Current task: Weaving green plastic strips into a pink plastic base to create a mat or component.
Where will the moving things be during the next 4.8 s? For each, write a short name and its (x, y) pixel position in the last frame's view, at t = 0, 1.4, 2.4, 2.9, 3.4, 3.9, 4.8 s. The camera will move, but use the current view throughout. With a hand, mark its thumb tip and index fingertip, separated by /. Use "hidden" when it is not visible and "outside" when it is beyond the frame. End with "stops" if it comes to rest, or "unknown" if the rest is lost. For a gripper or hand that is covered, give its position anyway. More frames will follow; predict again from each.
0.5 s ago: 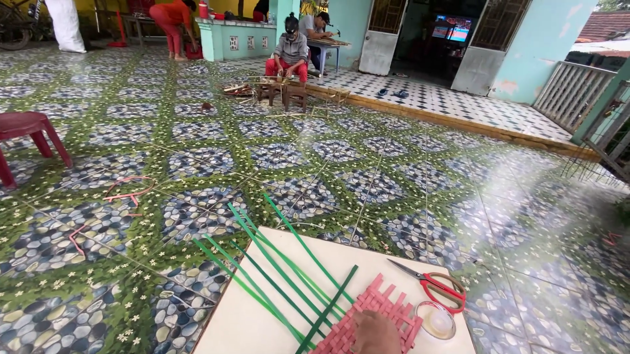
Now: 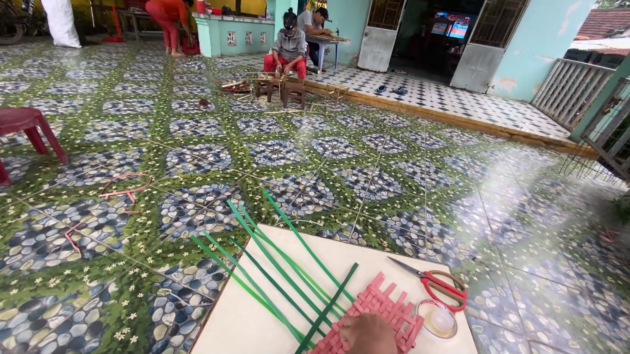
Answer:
long dark green plastic strip: (313, 325) (321, 334) stops
right hand: outside/(350, 350) outside outside outside outside outside outside

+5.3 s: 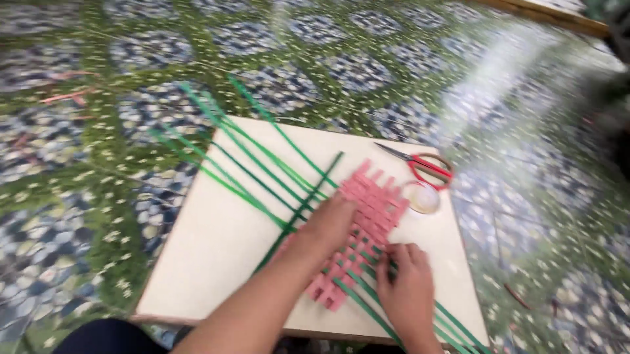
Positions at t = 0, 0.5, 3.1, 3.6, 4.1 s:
pink woven plastic mat: (346, 234) (350, 234) hidden (335, 238) (320, 239)
long dark green plastic strip: (303, 218) (294, 208) (306, 222) stops

